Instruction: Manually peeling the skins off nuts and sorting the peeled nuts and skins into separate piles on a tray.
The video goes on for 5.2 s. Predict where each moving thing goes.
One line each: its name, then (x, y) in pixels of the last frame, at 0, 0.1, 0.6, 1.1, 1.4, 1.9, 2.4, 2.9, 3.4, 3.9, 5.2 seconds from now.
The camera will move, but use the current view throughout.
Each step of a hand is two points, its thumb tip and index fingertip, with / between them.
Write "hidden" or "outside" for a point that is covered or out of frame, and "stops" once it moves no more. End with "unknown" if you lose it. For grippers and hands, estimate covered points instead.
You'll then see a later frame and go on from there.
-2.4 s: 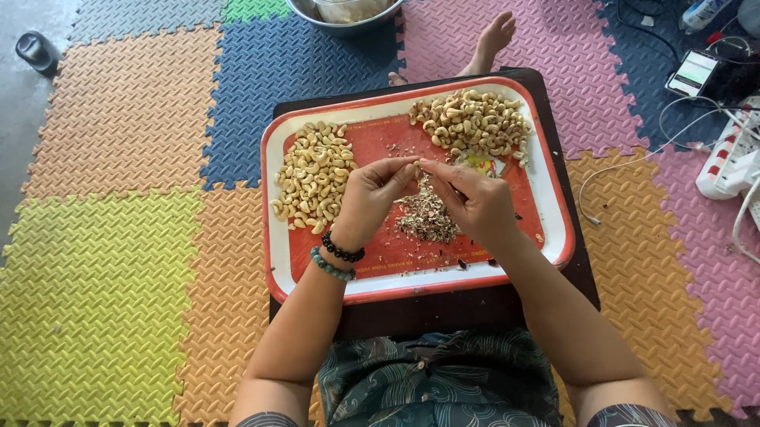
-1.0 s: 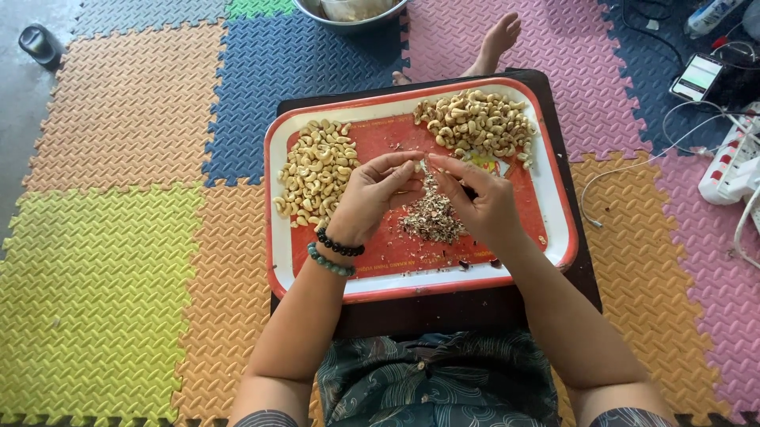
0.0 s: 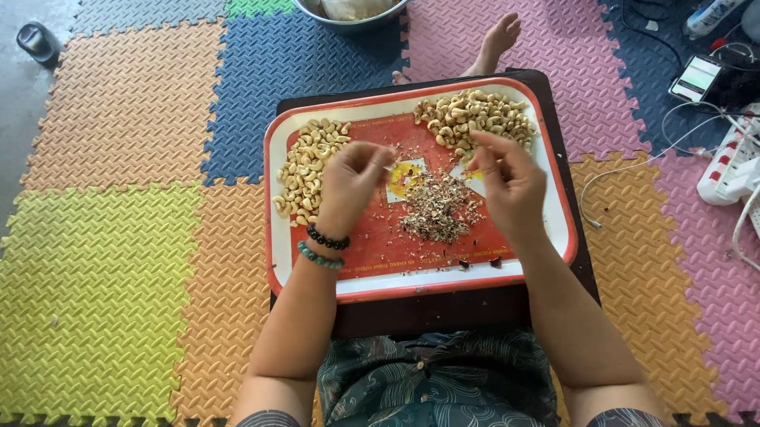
small dark peeling knife: (502, 170) (519, 164) (516, 165) (498, 172) (471, 186) (462, 190) (460, 189) (460, 189) (463, 187) (458, 186) (469, 191)
cashew nut: hidden hidden hidden (440, 149) (431, 164) (424, 164) (426, 168) (425, 168) stops
left hand: (388, 151)/(385, 155) (364, 144)/(359, 140) (451, 156)/(464, 153) (438, 156)/(439, 138) (425, 173)/(425, 154) (423, 174)/(420, 157) (427, 177)/(422, 162) (428, 179)/(421, 162) stops
right hand: (481, 149)/(472, 136) (496, 140)/(488, 125) (491, 142)/(485, 128) (473, 150)/(463, 135) (443, 171)/(435, 156) (432, 179)/(433, 153) (437, 174)/(430, 159) (436, 173)/(429, 157) (438, 172)/(431, 155) (436, 174)/(430, 157) (436, 173)/(426, 161)

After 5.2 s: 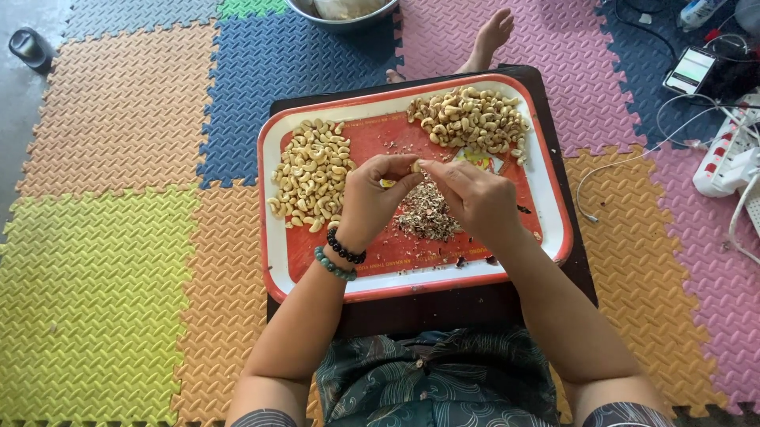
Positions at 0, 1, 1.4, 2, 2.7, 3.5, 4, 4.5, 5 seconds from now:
left hand: (422, 176)/(413, 157) (411, 167)/(419, 159) (409, 164)/(420, 164) (412, 166)/(421, 162) (413, 165)/(420, 170) (408, 161)/(418, 165) (406, 163)/(420, 169) (408, 165)/(424, 173) (412, 163)/(415, 151)

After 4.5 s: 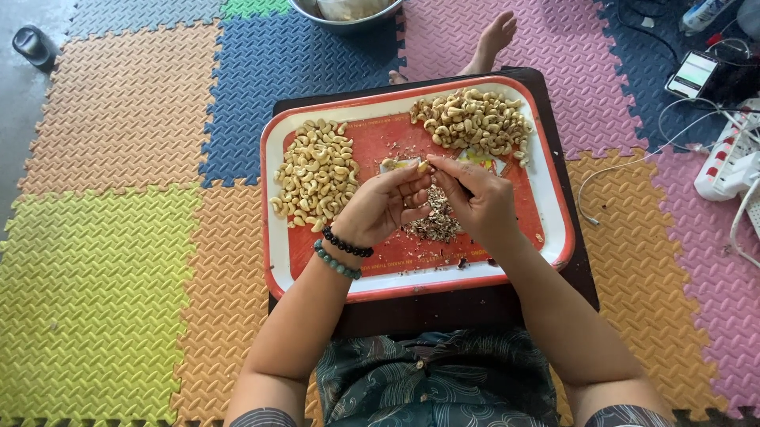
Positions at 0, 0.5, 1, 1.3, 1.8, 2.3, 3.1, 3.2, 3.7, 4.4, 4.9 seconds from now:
small dark peeling knife: (464, 189) (466, 188) (466, 191) (467, 191) (466, 189) (467, 189) (460, 189) (458, 190) (471, 186) (468, 191) (492, 174)
cashew nut: (423, 166) (418, 158) (421, 163) (422, 166) (420, 161) (426, 164) (425, 169) (425, 168) (423, 164) (425, 167) (407, 156)
left hand: (409, 165)/(425, 173) (413, 162)/(417, 151) (412, 166)/(418, 155) (411, 168)/(417, 156) (414, 164)/(419, 148) (422, 174)/(423, 155) (423, 177)/(420, 161) (424, 177)/(422, 163) (425, 175)/(424, 158) (418, 171)/(423, 163) (411, 168)/(405, 150)
right hand: (436, 172)/(433, 154) (435, 180)/(430, 162) (435, 181)/(429, 157) (436, 181)/(429, 158) (433, 178)/(430, 158) (435, 175)/(430, 156) (433, 173)/(429, 153) (433, 173)/(427, 155) (446, 169)/(439, 147) (435, 171)/(426, 161) (473, 150)/(466, 133)

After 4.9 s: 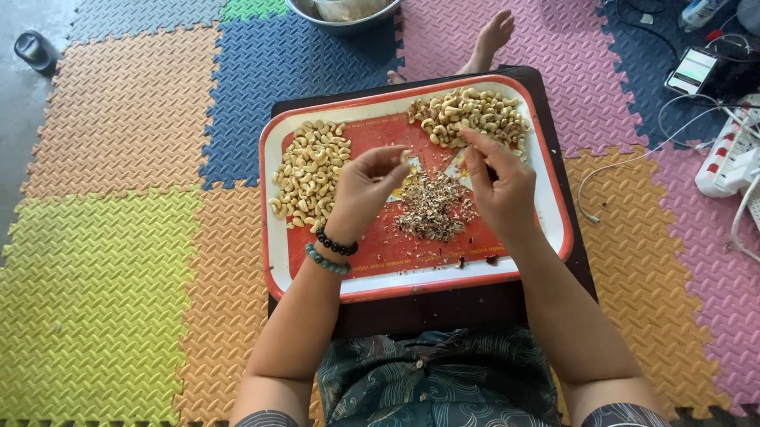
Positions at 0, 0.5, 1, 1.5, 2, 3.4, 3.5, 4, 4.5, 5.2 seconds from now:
small dark peeling knife: (489, 172) (506, 164) (505, 163) (467, 181) (458, 188) (458, 191) (458, 188) (456, 191) (457, 189) (462, 187)
cashew nut: (405, 155) (381, 154) (358, 152) stops
left hand: (410, 167)/(404, 149) (398, 146)/(402, 131) (437, 134)/(440, 125) (418, 171)/(420, 151) (404, 163)/(408, 151) (410, 172)/(414, 158) (413, 173)/(416, 158) (413, 173)/(414, 154) (414, 175)/(416, 157) (413, 174)/(418, 161)
right hand: (470, 149)/(463, 132) (486, 139)/(482, 119) (483, 140)/(480, 120) (438, 168)/(429, 151) (431, 178)/(424, 165) (427, 175)/(418, 165) (431, 174)/(423, 163) (428, 174)/(421, 157) (428, 177)/(423, 159) (433, 175)/(428, 156)

